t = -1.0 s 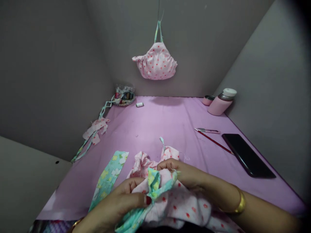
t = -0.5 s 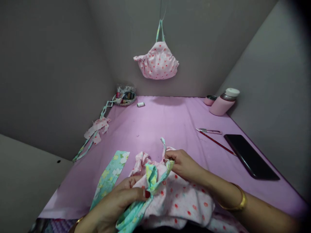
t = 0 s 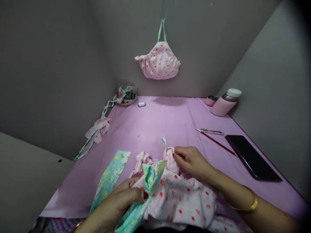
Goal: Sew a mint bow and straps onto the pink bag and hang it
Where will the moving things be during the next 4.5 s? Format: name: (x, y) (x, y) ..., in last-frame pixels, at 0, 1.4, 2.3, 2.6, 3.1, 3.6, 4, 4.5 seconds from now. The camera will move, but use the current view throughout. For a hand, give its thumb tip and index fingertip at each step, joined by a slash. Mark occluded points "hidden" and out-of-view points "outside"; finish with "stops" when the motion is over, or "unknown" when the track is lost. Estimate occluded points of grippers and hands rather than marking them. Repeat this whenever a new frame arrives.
pink dotted fabric bag with mint bow: (169, 194) (185, 200) (176, 201) (175, 202) (164, 193) (164, 197) (167, 198) (166, 195)
sewing needle with white thread: hidden hidden hidden hidden hidden (177, 227) (172, 194) (173, 191)
left hand: (146, 198)/(148, 190) (173, 204)/(184, 198) (155, 231)/(182, 200) (152, 220)/(174, 193) outside outside/(173, 232) (155, 211)/(161, 209) (173, 230)/(168, 209)
right hand: (176, 155)/(182, 162) (188, 144)/(186, 141) (170, 181)/(170, 181) (169, 179)/(170, 180) outside outside (176, 199)/(180, 199) (174, 189)/(179, 190)

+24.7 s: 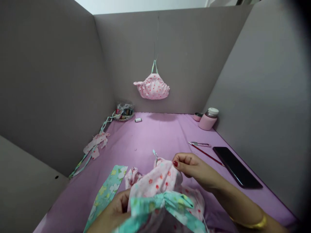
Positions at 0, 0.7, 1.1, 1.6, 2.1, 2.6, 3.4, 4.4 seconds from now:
pink dotted fabric bag with mint bow: (164, 197) (162, 194) (154, 190) (154, 192) (155, 195) (154, 195) (155, 195) (157, 194)
sewing needle with white thread: hidden hidden hidden hidden hidden (156, 199) (157, 193) (156, 191)
right hand: (172, 162)/(177, 171) (168, 175)/(167, 179) (155, 192)/(160, 200) (157, 192)/(166, 200) (166, 185)/(163, 190) (158, 201)/(156, 200) (166, 200)/(158, 201) (167, 202)/(156, 197)

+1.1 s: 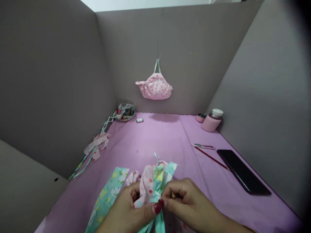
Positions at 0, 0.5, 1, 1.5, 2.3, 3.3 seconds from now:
sewing needle with white thread: hidden hidden hidden (159, 206) (161, 199) (159, 197)
left hand: (163, 205)/(158, 203) (160, 200)/(164, 204) (156, 196)/(161, 196) (153, 198)/(157, 195) (151, 200)/(152, 204) (149, 200)/(153, 199)
right hand: (159, 200)/(164, 209) (161, 200)/(171, 209) (171, 192)/(167, 197) (162, 208)/(160, 207) (170, 208)/(161, 208) (171, 210)/(159, 204)

